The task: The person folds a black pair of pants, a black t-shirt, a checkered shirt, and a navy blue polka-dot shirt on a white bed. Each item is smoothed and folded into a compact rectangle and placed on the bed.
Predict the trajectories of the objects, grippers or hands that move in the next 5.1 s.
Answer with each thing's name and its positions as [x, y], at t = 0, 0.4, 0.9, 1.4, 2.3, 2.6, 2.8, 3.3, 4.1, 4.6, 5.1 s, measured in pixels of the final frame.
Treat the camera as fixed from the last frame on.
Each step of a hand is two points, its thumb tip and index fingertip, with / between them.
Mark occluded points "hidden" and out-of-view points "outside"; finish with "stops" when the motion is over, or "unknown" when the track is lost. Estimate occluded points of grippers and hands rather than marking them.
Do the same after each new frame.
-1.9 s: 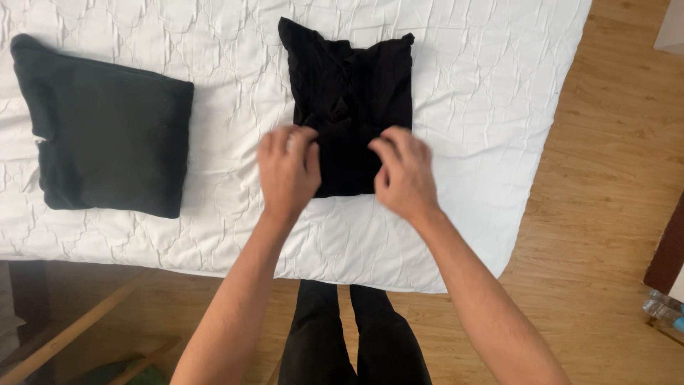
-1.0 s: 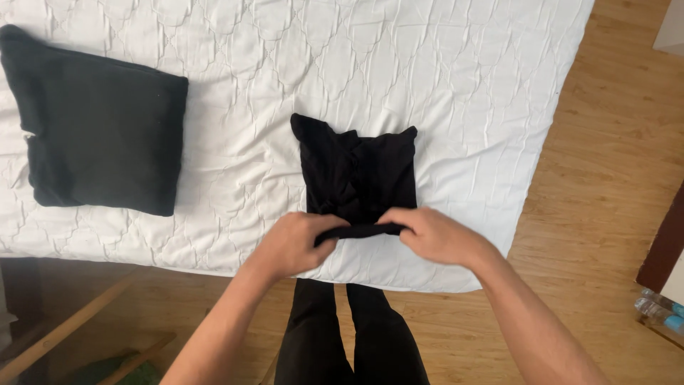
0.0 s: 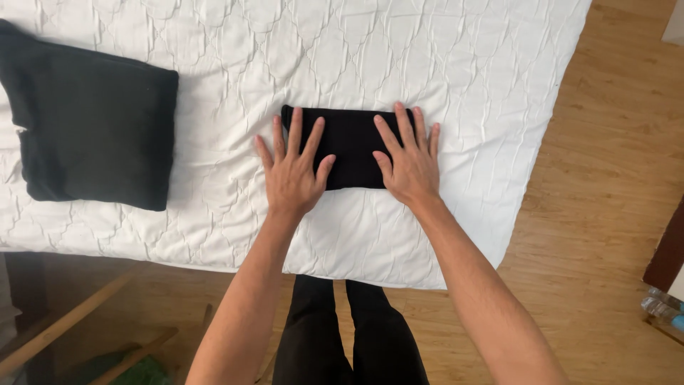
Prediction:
black t-shirt: [351, 148] [355, 152] [330, 170] [178, 202] [137, 175] stops
left hand: [333, 156]/[320, 120] [308, 193]/[300, 172] [275, 210]/[286, 193] [123, 264]/[108, 188] [80, 241]/[57, 235] [112, 358]/[92, 340] outside outside outside outside outside
right hand: [374, 150]/[378, 118] [363, 196]/[342, 164] [348, 195]/[323, 169] [167, 229]/[149, 174] [164, 207]/[155, 165] [171, 305]/[159, 279] outside outside outside outside outside

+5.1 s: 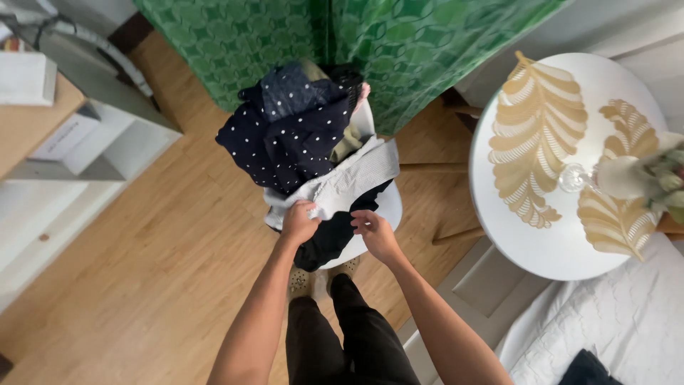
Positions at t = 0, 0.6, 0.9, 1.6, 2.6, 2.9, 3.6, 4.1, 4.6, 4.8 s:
white checkered shirt: [340, 185] [399, 224] [458, 274] outside outside outside outside outside outside outside
left hand: [318, 218]/[313, 205] [394, 267]/[402, 251] [442, 342]/[454, 287] outside outside outside outside outside outside outside
right hand: [366, 231]/[354, 216] [420, 269]/[417, 250] [507, 300]/[520, 275] outside outside outside outside outside outside outside

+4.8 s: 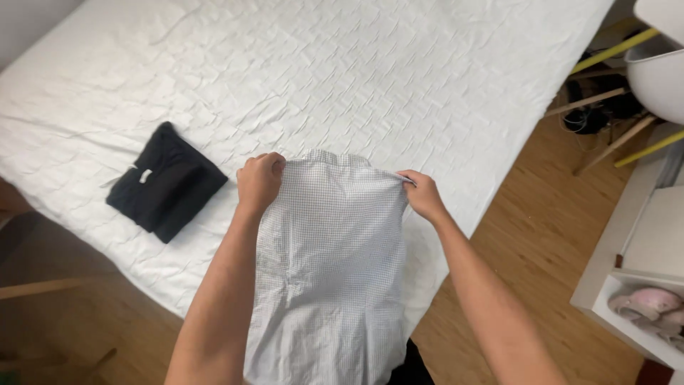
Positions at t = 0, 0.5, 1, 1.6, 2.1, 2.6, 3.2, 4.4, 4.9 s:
white checkered shirt: [329, 267] [337, 246] [328, 261] [317, 291] [343, 283] [359, 280] [385, 273] [385, 266] [379, 265]
left hand: [280, 167]/[284, 165] [286, 161]/[286, 156] [276, 221]/[255, 206] [270, 296]/[261, 297] [298, 354]/[278, 346] [336, 382]/[326, 369] [359, 307]/[353, 294] [376, 253]/[362, 230] [407, 230]/[407, 213]
right hand: [403, 185]/[395, 178] [389, 179]/[388, 170] [317, 189]/[315, 175] [276, 236]/[270, 226] [299, 298]/[285, 302] [332, 319]/[329, 321] [373, 312]/[361, 311] [356, 199]/[355, 179] [420, 241]/[429, 224]

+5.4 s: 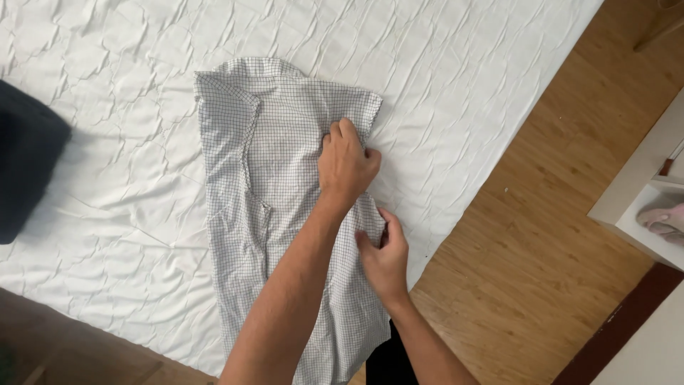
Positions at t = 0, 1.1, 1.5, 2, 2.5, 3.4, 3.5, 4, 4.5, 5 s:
white checkered shirt: [294, 225] [295, 213] [295, 216] [275, 237] [277, 210] [289, 236] [286, 238] [262, 252] [264, 221] [271, 214]
left hand: [370, 152]/[351, 136] [345, 236]/[342, 236] [299, 240]/[294, 221] [296, 236]/[272, 215] [335, 210]/[329, 177] [261, 364]/[233, 333] [253, 375]/[232, 348] outside/[213, 340] [209, 260]/[206, 259] [283, 283]/[292, 258]
right hand: [357, 232]/[371, 208] [353, 341]/[370, 318] [306, 378]/[322, 339] [325, 211]/[323, 186] [320, 101]/[327, 62] [322, 359]/[325, 339] [323, 366]/[321, 348] [343, 350]/[322, 329] [324, 259]/[333, 265] [292, 331]/[278, 295]

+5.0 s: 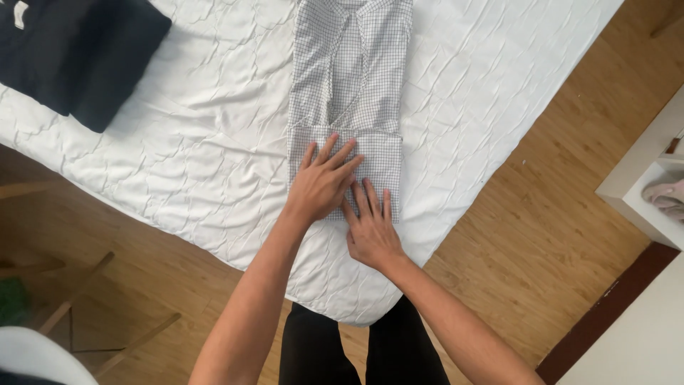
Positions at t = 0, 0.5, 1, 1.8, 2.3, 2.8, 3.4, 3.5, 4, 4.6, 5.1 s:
white checkered shirt: [347, 112] [344, 111] [343, 113] [340, 115] [340, 116] [358, 194] [345, 147] [345, 142] [348, 145] [349, 143] [334, 138]
left hand: [352, 178]/[361, 156] [350, 164]/[356, 145] [369, 179]/[367, 147] [364, 181]/[366, 150] [294, 223]/[322, 181] [319, 303]/[339, 270] [306, 106]/[300, 105] [308, 100]/[301, 95] [356, 155]/[346, 117] [327, 202]/[321, 181] [312, 279]/[300, 259]
right hand: [353, 231]/[343, 196] [384, 170]/[384, 148] [399, 129]/[394, 124] [384, 185]/[380, 175] [377, 210]/[355, 186] [414, 278]/[379, 259] [383, 105]/[381, 98] [386, 97]/[383, 89] [359, 143]/[359, 112] [354, 203]/[335, 170] [354, 176]/[329, 152]

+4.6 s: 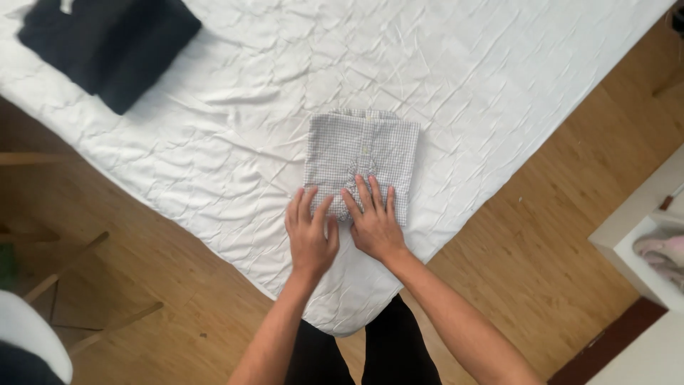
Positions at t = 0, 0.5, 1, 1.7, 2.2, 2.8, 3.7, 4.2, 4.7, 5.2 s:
white checkered shirt: [361, 166] [349, 159] outside outside outside outside outside stops
left hand: [332, 218]/[330, 197] [307, 288]/[299, 267] outside/[164, 375] outside outside outside [7, 44]/[20, 43] outside outside outside
right hand: [355, 224]/[343, 189] [361, 197]/[341, 171] outside/[230, 382] outside outside outside outside outside outside outside

